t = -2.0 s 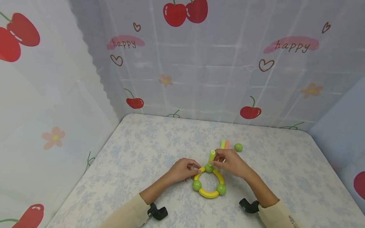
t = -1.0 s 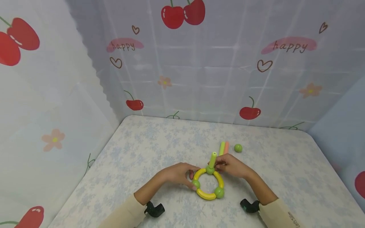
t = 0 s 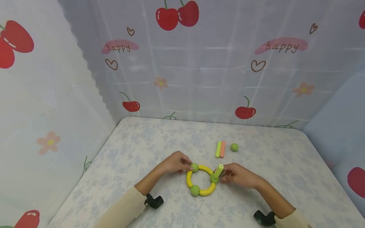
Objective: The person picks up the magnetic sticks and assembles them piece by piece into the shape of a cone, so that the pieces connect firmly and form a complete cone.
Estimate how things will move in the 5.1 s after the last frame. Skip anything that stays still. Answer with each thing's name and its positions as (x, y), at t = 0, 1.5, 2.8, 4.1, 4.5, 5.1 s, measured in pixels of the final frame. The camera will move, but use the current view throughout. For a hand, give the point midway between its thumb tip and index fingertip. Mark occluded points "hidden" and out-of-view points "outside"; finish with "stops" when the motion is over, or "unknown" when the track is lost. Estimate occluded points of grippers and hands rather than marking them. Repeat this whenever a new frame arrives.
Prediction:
light green magnetic stick: (218, 171) (214, 180) stops
pink magnetic stick: (222, 149) (222, 149) (221, 146) (205, 153) stops
right hand: (220, 177) (225, 150) (225, 148) (206, 155) (204, 157) (207, 162)

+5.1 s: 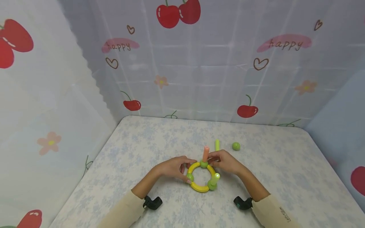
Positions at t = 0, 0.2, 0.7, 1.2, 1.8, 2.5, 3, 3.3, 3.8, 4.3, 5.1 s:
light green magnetic stick: (215, 179) (213, 181) (204, 183) (195, 180) (189, 175) stops
pink magnetic stick: (206, 154) (207, 154) (216, 160) (219, 167) (218, 173) stops
light green magnetic stick: (217, 146) (217, 146) (217, 146) (217, 146) (217, 146) (217, 146) (219, 147) (218, 148) (214, 149) (208, 149) (203, 153)
left hand: (195, 172) (194, 171) (193, 169) (196, 164) (198, 163) (195, 168) stops
right hand: (209, 162) (210, 163) (217, 168) (221, 176) (222, 181) (221, 147) (219, 145) (219, 146) (215, 146) (209, 149) (204, 155)

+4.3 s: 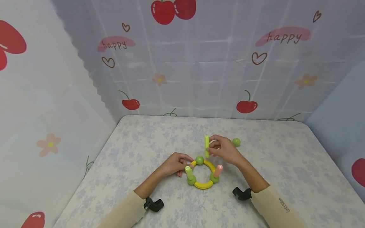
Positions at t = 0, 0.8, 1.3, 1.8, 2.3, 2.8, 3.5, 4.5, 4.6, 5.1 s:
light green magnetic stick: (207, 146) (202, 151) stops
green magnetic ball: (236, 142) (236, 142) (236, 142) (236, 142) (236, 142) (236, 143) (230, 139) (213, 139) (211, 140) (204, 144)
right hand: (209, 147) (203, 153) (201, 154) (212, 144) (236, 136) (235, 142) (232, 138) (215, 140) (213, 141) (206, 144)

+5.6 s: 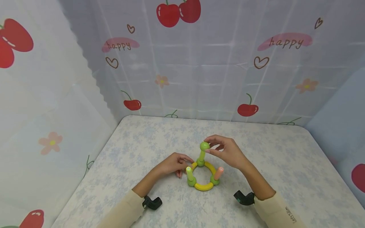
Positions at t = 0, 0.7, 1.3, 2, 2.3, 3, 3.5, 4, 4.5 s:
light green magnetic stick: (190, 173) (191, 173) (195, 169) (196, 169) (196, 169) (196, 169) (197, 169) stops
pink magnetic stick: (219, 173) (219, 173) (219, 173) (219, 173) (219, 173) (215, 170) (211, 169) stops
light green magnetic stick: (202, 155) (203, 156) (202, 161) (202, 163) (202, 163) hidden hidden hidden hidden
green magnetic ball: (205, 146) (205, 147) (202, 155) (201, 157) (201, 157) (201, 157) (202, 158) (204, 160) (205, 160)
left hand: (193, 164) (193, 175) (196, 171) (197, 169) (197, 167) (197, 169) (198, 170) (199, 171) (199, 173)
right hand: (207, 147) (207, 147) (204, 155) (204, 155) (215, 157) (215, 173) stops

